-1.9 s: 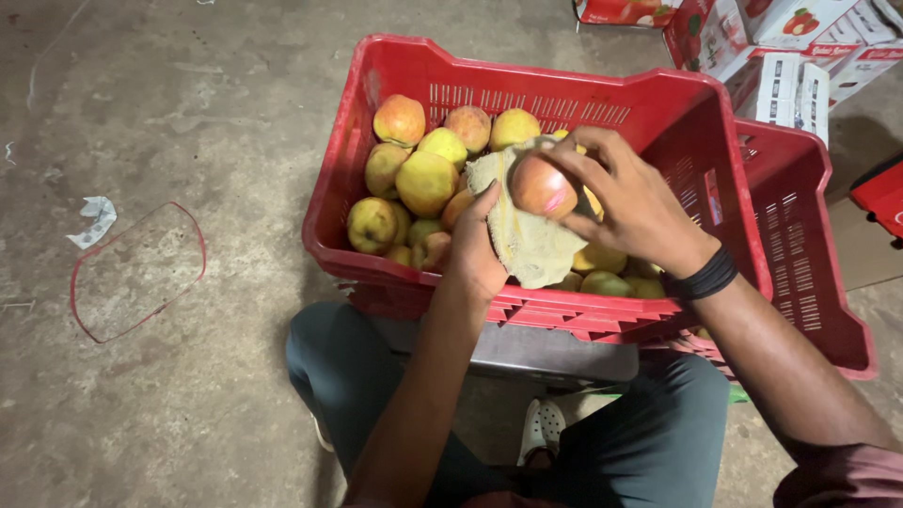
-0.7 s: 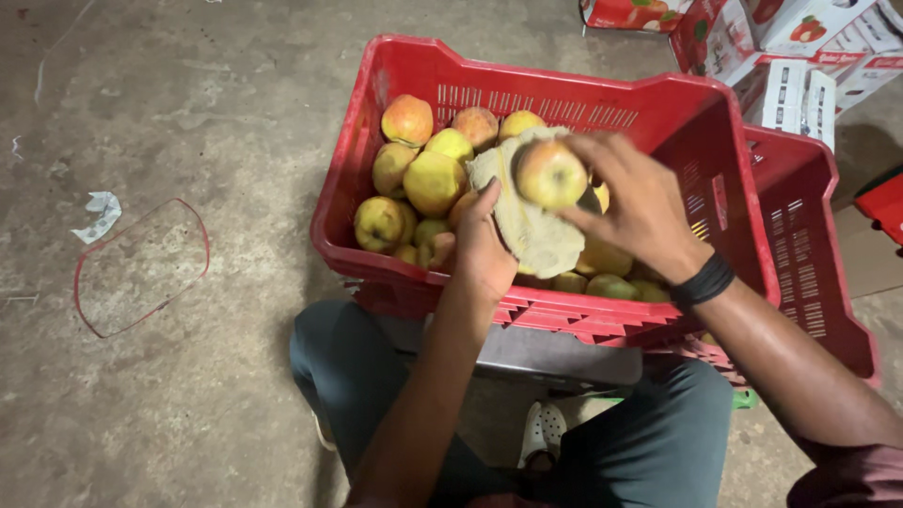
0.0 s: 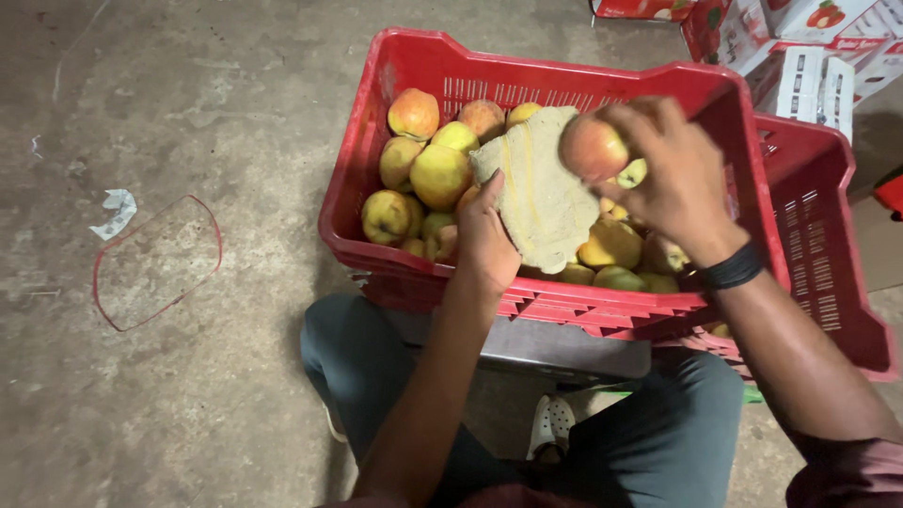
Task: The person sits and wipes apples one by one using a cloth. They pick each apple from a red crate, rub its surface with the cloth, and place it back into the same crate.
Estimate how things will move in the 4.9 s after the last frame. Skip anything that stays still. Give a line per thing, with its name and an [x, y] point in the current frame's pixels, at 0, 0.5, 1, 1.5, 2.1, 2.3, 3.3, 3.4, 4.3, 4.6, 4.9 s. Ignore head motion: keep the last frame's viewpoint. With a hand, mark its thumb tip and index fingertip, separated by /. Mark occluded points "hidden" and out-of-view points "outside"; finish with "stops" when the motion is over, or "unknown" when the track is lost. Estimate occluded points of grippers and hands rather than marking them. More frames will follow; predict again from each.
beige wiping cloth: [539, 190] [528, 176] [515, 169] [507, 178] [518, 180] [528, 190] [526, 211] [527, 215] [501, 170] [499, 155] [523, 223]
red and yellow apple: [594, 147] [856, 202] hidden hidden hidden hidden hidden hidden hidden hidden hidden
oblong red-green apple: hidden hidden [579, 182] [579, 182] [630, 144] [604, 134] [541, 161] [538, 161] [544, 194] [533, 196] [538, 173]
left hand: [497, 173]/[522, 153] [488, 172]/[509, 152] [466, 172]/[492, 153] [458, 177]/[482, 160] [471, 172]/[498, 157] [478, 173]/[506, 156] [477, 174]/[513, 156] [476, 175]/[509, 155] [473, 179]/[504, 159] [470, 178]/[505, 160] [470, 177]/[499, 155]
right hand: [592, 184]/[606, 111] [824, 204]/[855, 198] [786, 228]/[801, 224] [599, 173]/[574, 136] [631, 153]/[611, 123] [615, 101]/[584, 104] [555, 192]/[536, 130] [544, 198]/[528, 132] [545, 201]/[528, 178] [540, 168]/[529, 160] [536, 211]/[512, 144]

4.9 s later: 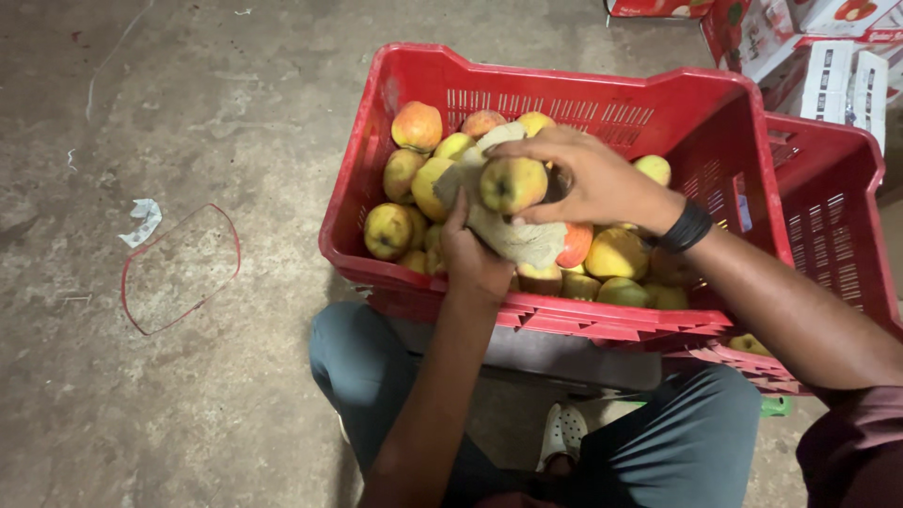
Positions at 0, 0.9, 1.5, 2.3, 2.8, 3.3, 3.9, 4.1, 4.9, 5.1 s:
beige wiping cloth: [515, 230] [494, 225] [501, 224] [500, 218] [491, 230] [486, 162] [500, 227] [485, 158] [495, 229] [499, 223]
oblong red-green apple: [514, 185] [510, 185] [504, 175] [509, 169] [506, 193] [509, 218] [499, 179] [495, 229] [496, 181] [502, 172]
left hand: [459, 186]/[489, 162] [451, 187]/[482, 163] [449, 187]/[479, 160] [442, 183]/[472, 156] [443, 186]/[477, 161] [442, 188]/[476, 164] [435, 185]/[469, 159] [437, 182]/[482, 161] [438, 185]/[471, 159] [443, 188]/[476, 163]
right hand: [520, 221]/[494, 153] [530, 223]/[500, 157] [526, 198]/[504, 132] [517, 205]/[500, 140] [519, 193]/[497, 146] [531, 228]/[496, 183] [521, 212]/[499, 151] [528, 234]/[502, 204] [519, 220]/[491, 151] [510, 212]/[491, 144]

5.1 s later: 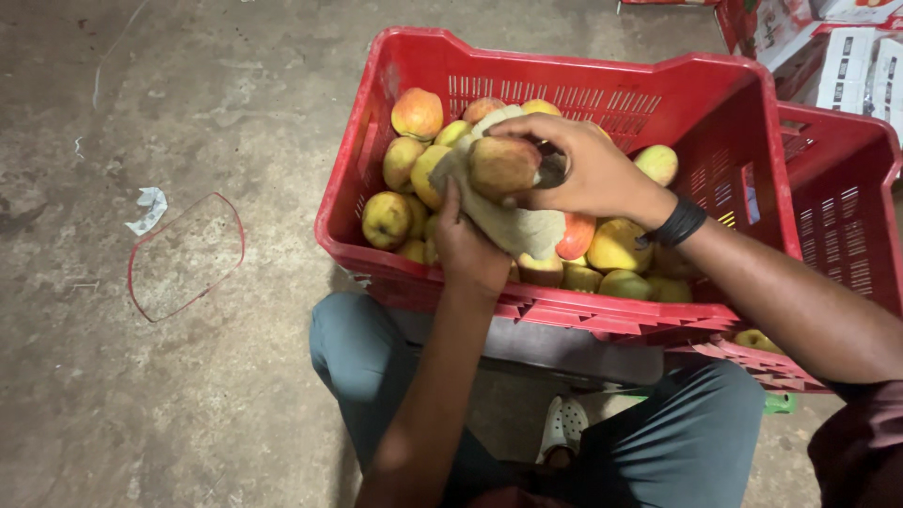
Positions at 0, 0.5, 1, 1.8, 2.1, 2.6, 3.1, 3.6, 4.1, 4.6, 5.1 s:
beige wiping cloth: [504, 219] [505, 211] [497, 157] [507, 210] [519, 222] [511, 217] [502, 211] [506, 224] [512, 238] [495, 198] [487, 173]
oblong red-green apple: [504, 167] [508, 163] [511, 201] [509, 160] [515, 175] [516, 170] [530, 180] [523, 190] [508, 198] [532, 188] [523, 206]
right hand: [513, 208]/[495, 138] [521, 166]/[510, 132] [525, 189]/[511, 163] [532, 178]/[521, 129] [533, 192]/[521, 151] [542, 207]/[510, 139] [558, 185]/[520, 137] [531, 202]/[515, 170] [526, 233]/[490, 162] [541, 200]/[529, 159] [520, 228]/[494, 173]

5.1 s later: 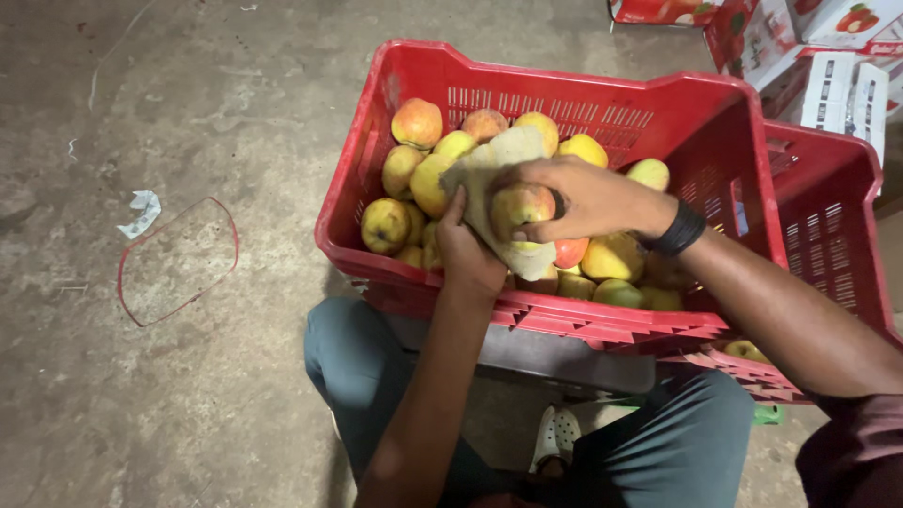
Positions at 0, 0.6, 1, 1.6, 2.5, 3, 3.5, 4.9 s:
beige wiping cloth: [485, 181] [500, 235] [506, 213] [502, 218] [500, 223] [508, 224] [524, 244] [523, 221]
oblong red-green apple: [522, 212] [505, 195] [507, 160] [519, 175] [516, 178] [513, 177] [512, 201] [514, 179]
left hand: [458, 189]/[485, 165] [445, 188]/[475, 165] [449, 183]/[480, 160] [450, 183]/[479, 161] [445, 185]/[475, 159] [448, 185]/[480, 161] [470, 171]/[504, 159] [469, 162]/[503, 139]
right hand: [518, 233]/[494, 180] [518, 229]/[492, 167] [517, 170]/[507, 121] [526, 165]/[510, 138] [521, 213]/[512, 150] [524, 185]/[510, 140] [535, 234]/[498, 167] [522, 168]/[511, 124]

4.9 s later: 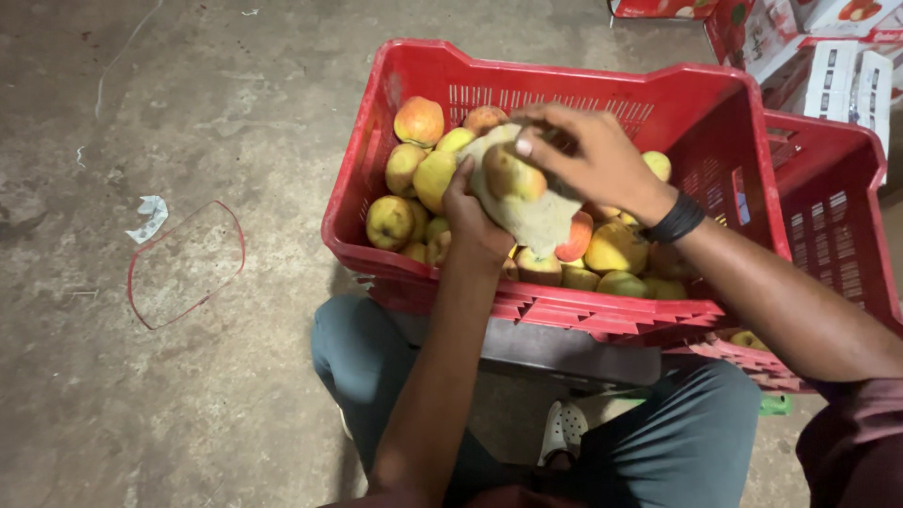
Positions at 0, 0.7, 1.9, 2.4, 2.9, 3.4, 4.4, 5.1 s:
beige wiping cloth: [525, 214] [521, 164] [513, 162] [515, 163] [539, 203] [550, 232] [545, 246] [546, 235]
oblong red-green apple: [514, 172] [722, 177] hidden hidden hidden hidden hidden hidden
large yellow apple: [617, 247] [617, 247] [617, 247] [624, 228] [587, 178] [550, 191] [523, 198] [521, 185]
left hand: [469, 158]/[502, 134] [464, 144]/[488, 108] [467, 158]/[487, 139] [471, 160]/[492, 142] [500, 166]/[524, 150] [515, 164]/[550, 155] [503, 167]/[543, 160] [509, 170]/[541, 162]
right hand: [521, 161]/[509, 118] [721, 218]/[738, 142] [598, 248]/[576, 206] [626, 247]/[618, 207] [608, 201]/[612, 123] [582, 230]/[571, 145] [564, 243]/[572, 150] [568, 225]/[581, 131]

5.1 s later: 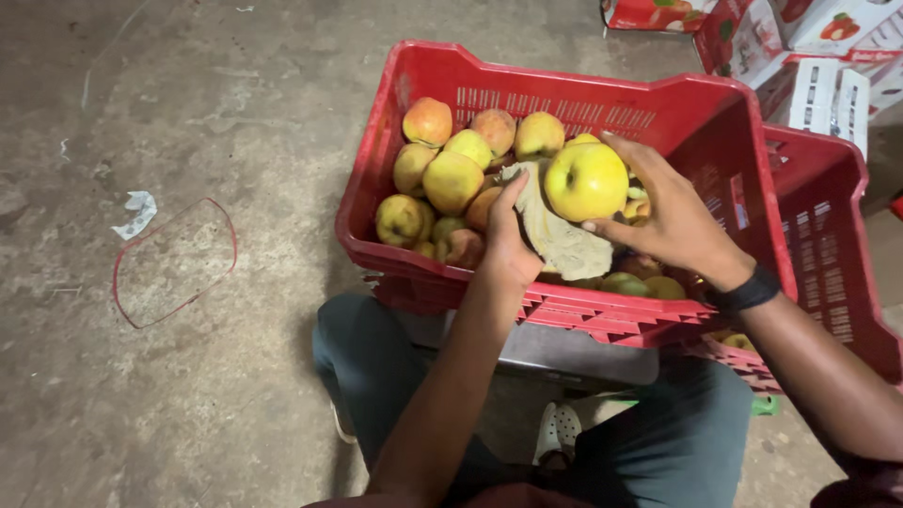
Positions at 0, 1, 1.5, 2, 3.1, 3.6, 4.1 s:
large yellow apple: [586, 182] [584, 194] [597, 213] [596, 196] [588, 212] [587, 198] [590, 170]
right hand: [586, 227]/[604, 136] [580, 247]/[593, 143] [589, 255]/[581, 169] [578, 233]/[604, 157] [588, 255]/[590, 171] [595, 237]/[618, 141] [594, 223]/[630, 124]

